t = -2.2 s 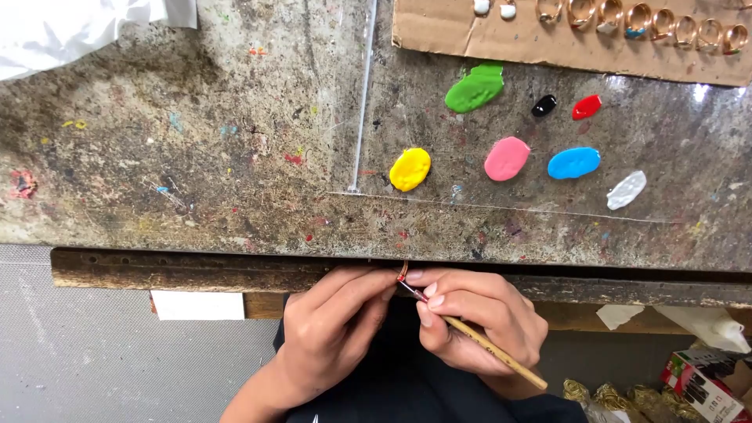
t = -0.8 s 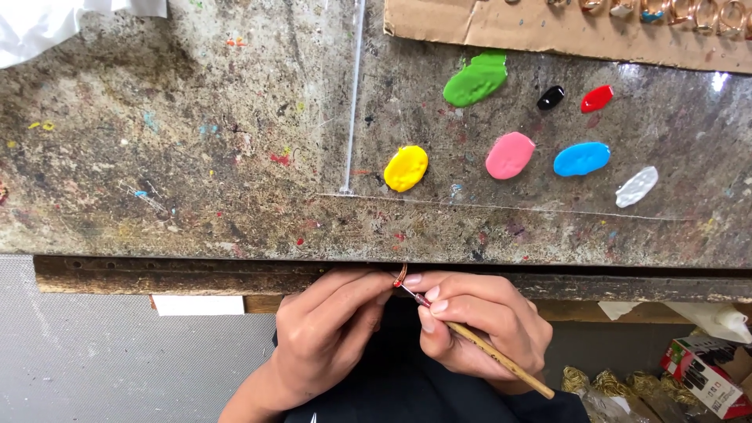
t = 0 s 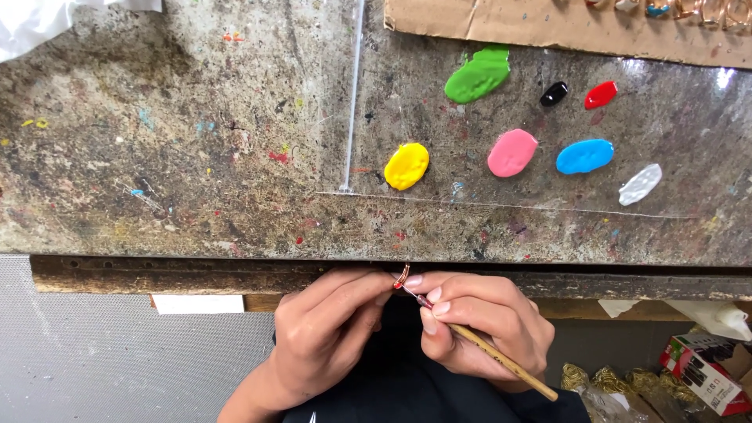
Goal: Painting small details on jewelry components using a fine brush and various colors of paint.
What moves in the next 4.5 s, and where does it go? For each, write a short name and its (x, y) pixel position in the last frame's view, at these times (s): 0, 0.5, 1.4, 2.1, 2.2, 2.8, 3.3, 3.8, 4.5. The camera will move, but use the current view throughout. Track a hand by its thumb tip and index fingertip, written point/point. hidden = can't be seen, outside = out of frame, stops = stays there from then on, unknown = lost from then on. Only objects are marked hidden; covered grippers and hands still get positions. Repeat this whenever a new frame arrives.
wooden-handled fine paint brush: (482, 343) (482, 343) (469, 348) (469, 351) (469, 353) (505, 369) (501, 371) (504, 374) (485, 363)
gold bangle with red detail: (402, 276) (401, 276) (400, 276) (398, 277) (399, 277) (390, 293) (394, 295) (395, 287) (390, 278)
left hand: (376, 297)/(389, 282) (377, 296)/(388, 283) (380, 296)/(389, 281) (379, 298)/(388, 281) (378, 298)/(388, 281) (368, 313)/(384, 303) (380, 320)/(392, 313) (391, 316)/(399, 305) (388, 309)/(396, 291)
right hand: (427, 313)/(440, 309) (425, 313)/(439, 309) (418, 320)/(432, 316) (416, 319)/(431, 319) (417, 321)/(433, 320) (462, 335)/(489, 338) (450, 334)/(457, 345) (447, 342)/(455, 344) (430, 328)/(434, 326)

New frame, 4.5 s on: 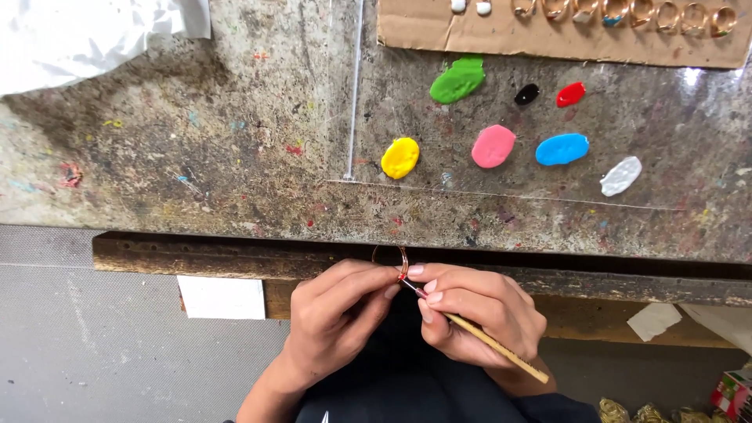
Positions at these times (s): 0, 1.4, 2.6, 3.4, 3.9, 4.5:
wooden-handled fine paint brush: (476, 333) (475, 328) (477, 327) (495, 328) (502, 348) (504, 359)
gold bangle with red detail: (394, 261) (395, 259) (396, 260) (389, 281) (398, 306) (395, 293)
left hand: (392, 289)/(399, 272) (391, 285)/(398, 270) (389, 287)/(398, 271) (368, 297)/(383, 291) (379, 315)/(392, 314) (385, 316)/(396, 310)
right hand: (426, 300)/(431, 301) (423, 299)/(433, 297) (424, 298)/(438, 294) (460, 295)/(469, 303) (463, 315)/(483, 321) (462, 330)/(469, 336)

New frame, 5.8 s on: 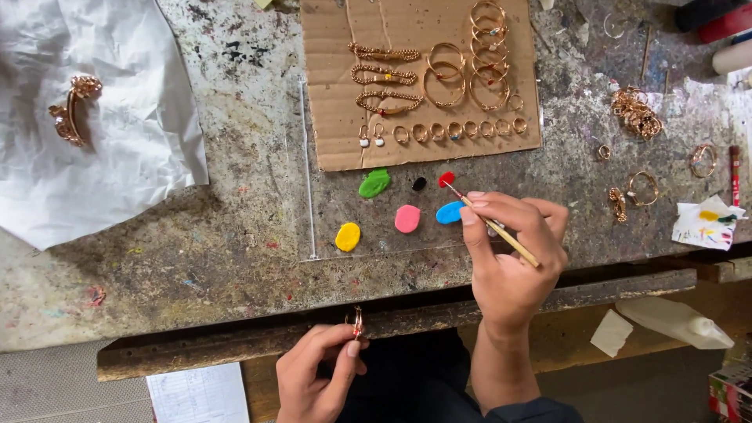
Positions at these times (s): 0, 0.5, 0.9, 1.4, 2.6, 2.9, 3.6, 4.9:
wooden-handled fine paint brush: (493, 226) (530, 299) (422, 348) (415, 343) stops
right hand: (462, 207)/(477, 207) (497, 276)/(514, 273) (380, 335)/(389, 336) (375, 333)/(381, 335) stops

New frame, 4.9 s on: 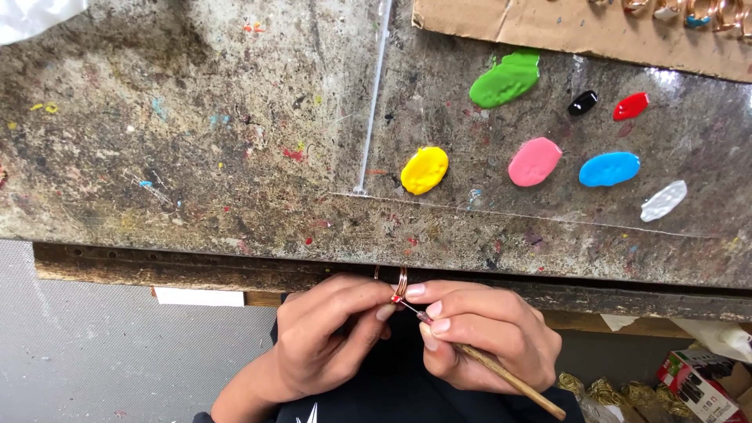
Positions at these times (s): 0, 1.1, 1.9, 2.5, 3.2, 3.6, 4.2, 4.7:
wooden-handled fine paint brush: (483, 357) (486, 356) (482, 362) (479, 362) (501, 371) (555, 410) outside (742, 227)
gold bangle with red detail: (397, 283) (399, 283) (396, 283) (395, 283) (394, 294) (399, 307) (400, 301) (401, 292)
left hand: (384, 307)/(394, 292) (387, 307)/(394, 292) (388, 306)/(393, 290) (387, 307)/(395, 290) (375, 318)/(390, 301) (377, 330)/(397, 318) (386, 326)/(399, 316) (388, 320)/(399, 306)
right hand: (425, 329)/(441, 325) (428, 325)/(443, 322) (423, 328)/(440, 324) (421, 330)/(438, 327) (455, 333)/(475, 341) (504, 376)/(532, 375) (705, 183)/(734, 195) (680, 172)/(715, 175)

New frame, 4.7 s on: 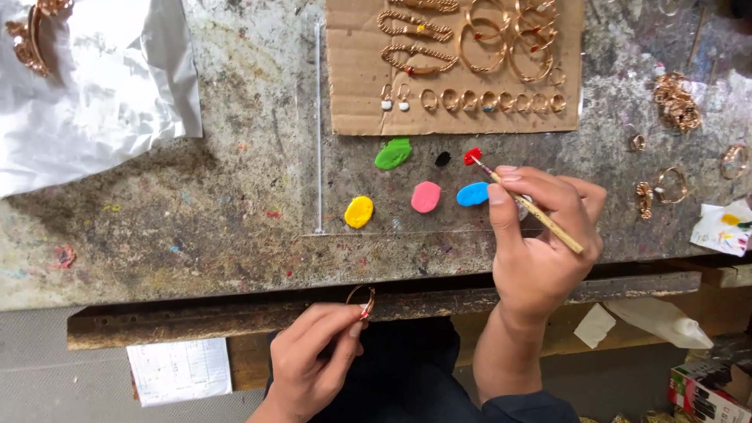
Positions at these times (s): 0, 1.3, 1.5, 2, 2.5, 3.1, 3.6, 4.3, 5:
wooden-handled fine paint brush: (529, 206) (434, 328) (437, 322) (431, 328) stops
right hand: (492, 183)/(508, 181) (392, 314)/(402, 313) (395, 310)/(405, 311) (387, 314)/(397, 314) stops

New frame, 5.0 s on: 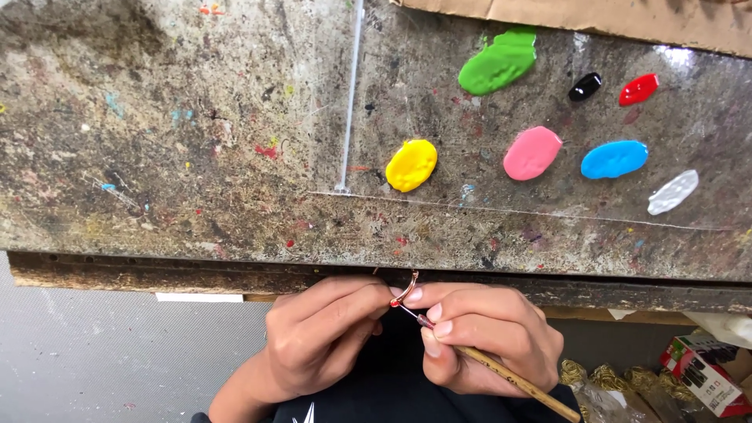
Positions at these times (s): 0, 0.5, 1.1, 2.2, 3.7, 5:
wooden-handled fine paint brush: (490, 362) (486, 363) (495, 364) (466, 416) outside outside
gold bangle with red detail: (403, 288) (403, 288) (399, 287) (391, 355) (392, 365) (379, 329)
left hand: (373, 307)/(388, 298) (372, 307)/(386, 296) (377, 310)/(390, 294) (361, 360)/(386, 358) (404, 373)/(399, 379) (375, 357)/(385, 348)
right hand: (430, 331)/(443, 327) (427, 335)/(441, 327) (438, 335)/(454, 331) (412, 362)/(423, 379) (426, 404)/outside (720, 305)/(742, 305)

